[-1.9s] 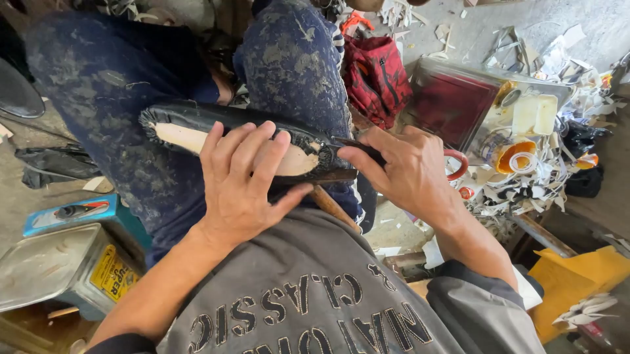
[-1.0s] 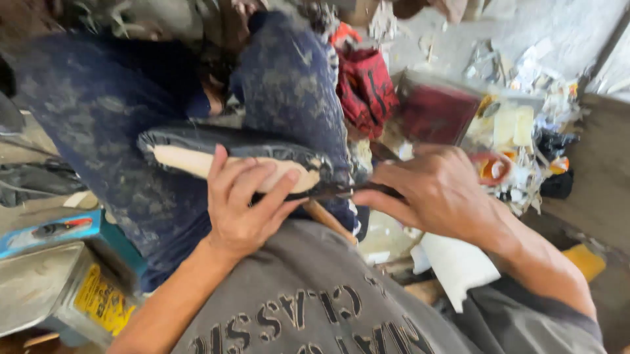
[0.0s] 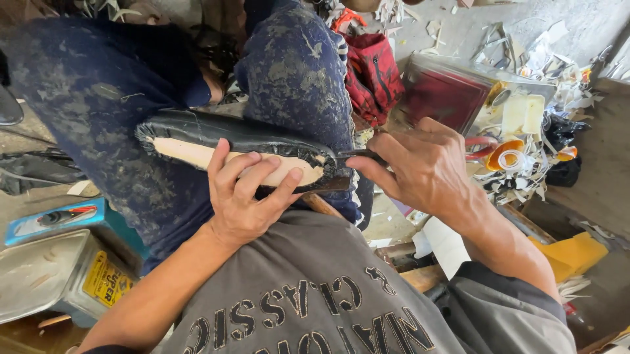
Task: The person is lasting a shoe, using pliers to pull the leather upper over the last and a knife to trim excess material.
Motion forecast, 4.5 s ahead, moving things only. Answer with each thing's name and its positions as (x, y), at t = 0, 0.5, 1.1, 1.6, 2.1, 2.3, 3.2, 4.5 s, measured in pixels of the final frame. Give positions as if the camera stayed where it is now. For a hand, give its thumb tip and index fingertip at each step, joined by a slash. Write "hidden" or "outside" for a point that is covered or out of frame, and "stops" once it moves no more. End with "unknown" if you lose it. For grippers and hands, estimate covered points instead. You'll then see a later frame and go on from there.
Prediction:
black leather shoe on wooden last: (236, 150) (237, 148) (205, 135) (216, 140) (218, 143) (220, 144) (216, 137) (220, 140)
red-handled scissors: (413, 152) (462, 48) outside hidden hidden hidden hidden hidden
metal pincers with black handles: hidden outside outside (364, 197) (363, 196) (361, 190) (330, 175) (343, 153)
left hand: (303, 193)/(297, 173) (293, 198)/(299, 158) (283, 128)/(261, 85) (300, 144)/(279, 88) (301, 145)/(283, 88) (310, 138)/(286, 88) (299, 130)/(275, 80) (314, 147)/(283, 86)

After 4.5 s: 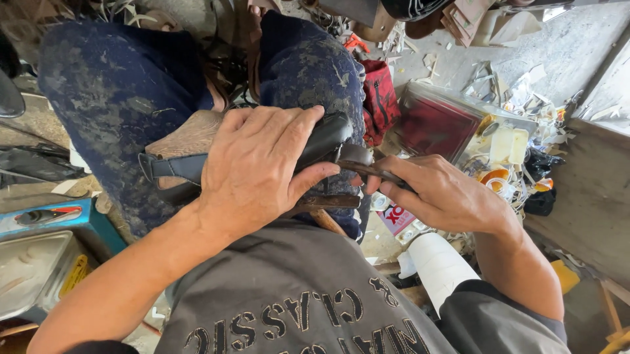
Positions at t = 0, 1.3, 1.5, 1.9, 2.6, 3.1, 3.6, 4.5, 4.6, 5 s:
black leather shoe on wooden last: (244, 152) (286, 149) (291, 154) (298, 150) (303, 152) (303, 147) (291, 153) (319, 158) stops
red-handled scissors: hidden hidden hidden (514, 107) (418, 152) (415, 161) (423, 163) (416, 155) (417, 154) (426, 157)
metal pincers with black handles: (384, 175) outside stops
left hand: (340, 166)/(317, 108) (322, 151)/(301, 98) (321, 153)/(311, 104) (332, 152)/(318, 105) (351, 153)/(332, 110) (360, 166)/(352, 126) (120, 44)/outside (359, 155)/(343, 103) (361, 155)/(343, 104) (365, 157)/(344, 105)

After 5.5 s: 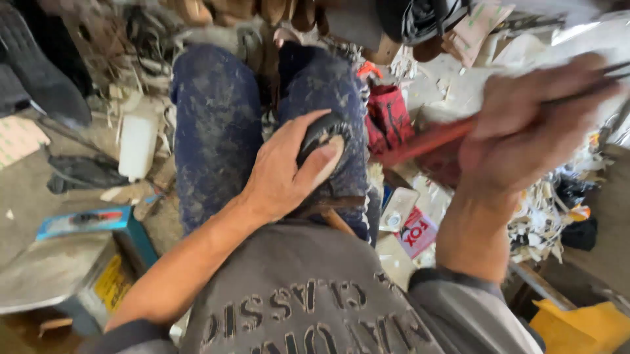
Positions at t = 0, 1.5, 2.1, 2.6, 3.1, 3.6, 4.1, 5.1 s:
black leather shoe on wooden last: (308, 159) (315, 163) (308, 174) (274, 167) (272, 169) (275, 164) (272, 166) (269, 169)
red-handled scissors: (502, 116) (400, 164) (394, 160) (406, 168) (407, 180) (408, 177) (440, 185) (415, 167)
left hand: (334, 151)/(332, 119) (344, 153)/(333, 123) (336, 167)/(335, 129) (328, 203)/(311, 180) (324, 190)/(311, 139) (326, 180)/(315, 142) (322, 184)/(314, 146) (325, 190)/(296, 118)
right hand: (544, 104)/(526, 97) (360, 156)/(373, 159) (381, 142)/(384, 163) (393, 151)/(393, 166) (371, 177)/(380, 169) (364, 176)/(383, 175) (361, 178)/(400, 191) (364, 173)/(391, 170)

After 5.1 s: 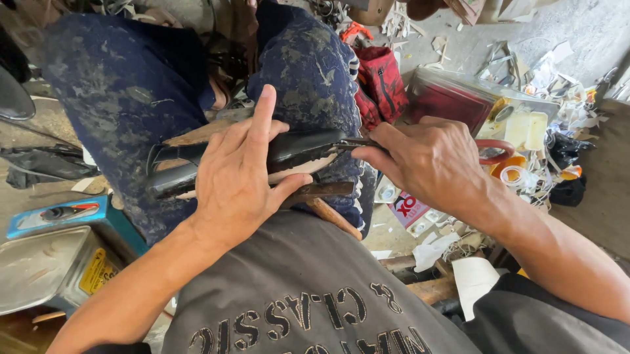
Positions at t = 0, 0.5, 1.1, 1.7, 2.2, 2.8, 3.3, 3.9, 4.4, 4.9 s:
black leather shoe on wooden last: (244, 160) (255, 169) (271, 156) (273, 162) (253, 161) (238, 160) (246, 161) (239, 160) (234, 165) (235, 163)
red-handled scissors: (418, 149) (457, 167) (402, 173) (374, 186) (445, 76) outside hidden hidden hidden hidden
metal pincers with black handles: outside outside outside outside outside (428, 41) (468, 161) (582, 153) (392, 184) (375, 185)
left hand: (313, 177)/(269, 99) (318, 181)/(276, 106) (312, 151)/(269, 111) (304, 164)/(268, 117) (311, 168)/(307, 107) (311, 157)/(301, 111) (311, 166)/(307, 114) (322, 165)/(303, 111) (324, 175)/(303, 112) (333, 180)/(304, 114)
right hand: (357, 157)/(389, 150) (375, 162)/(394, 164) (381, 154)/(395, 154) (338, 161)/(347, 155) unknown

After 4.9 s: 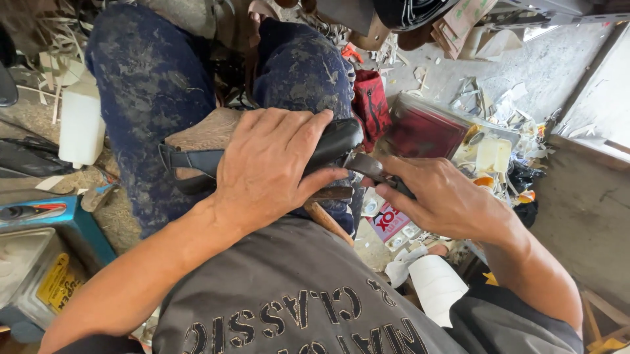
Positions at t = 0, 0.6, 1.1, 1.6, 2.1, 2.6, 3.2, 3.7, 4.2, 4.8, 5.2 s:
black leather shoe on wooden last: (258, 152) (256, 151) (253, 152) (257, 149) (270, 161) (265, 161) (264, 160) (258, 158) (261, 148) (273, 152) (280, 150)
metal pincers with black handles: (389, 179) (389, 171) (390, 172) (414, 188) (393, 197) (377, 204) (380, 196) (376, 199) (390, 194) (403, 205) (389, 219)
left hand: (348, 174)/(327, 112) (348, 173)/(324, 113) (347, 173)/(320, 113) (343, 163)/(325, 108) (351, 173)/(331, 117) (357, 165)/(330, 113) (360, 157)/(329, 114) (349, 161)/(323, 114) (339, 155)/(320, 108) (346, 168)/(331, 113) (351, 174)/(336, 115)
right hand: (378, 191)/(369, 165) (393, 184)/(374, 158) (375, 185)/(389, 181) (422, 184)/(385, 182) (373, 212)/(372, 213) (371, 224)/(357, 216) (383, 223)/(369, 211) (367, 215)/(364, 223) (380, 215)/(359, 205) (402, 225)/(389, 224) (389, 238)/(377, 235)

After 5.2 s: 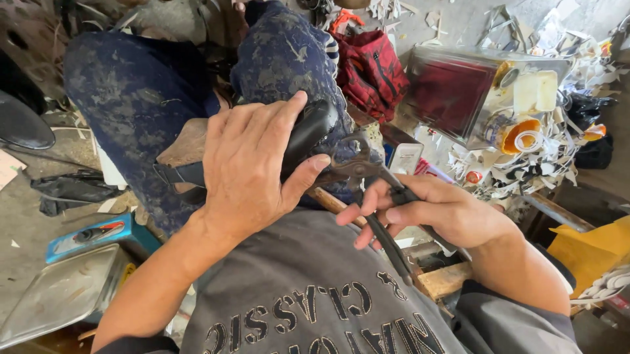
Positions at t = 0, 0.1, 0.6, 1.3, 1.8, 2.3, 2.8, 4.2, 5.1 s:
black leather shoe on wooden last: (246, 148) (248, 148) (256, 142) (269, 147) (277, 152) (282, 156) (282, 154) (278, 155) (273, 155)
metal pincers with black handles: (382, 197) (383, 200) (380, 197) (377, 197) (376, 202) (375, 212) (365, 210) (380, 209) (351, 210)
left hand: (325, 158)/(300, 97) (323, 158)/(300, 97) (316, 160)/(303, 99) (320, 171)/(304, 109) (322, 176)/(312, 110) (320, 185)/(310, 120) (320, 182)/(309, 120) (321, 179)/(307, 121) (308, 182)/(303, 116)
right hand: (387, 217)/(373, 215) (384, 219)/(372, 218) (384, 213)/(370, 213) (391, 211)/(388, 205) (381, 220)/(375, 222) (380, 232)/(374, 235) (369, 226)/(355, 236) (373, 220)/(375, 230) (351, 223)/(359, 224)

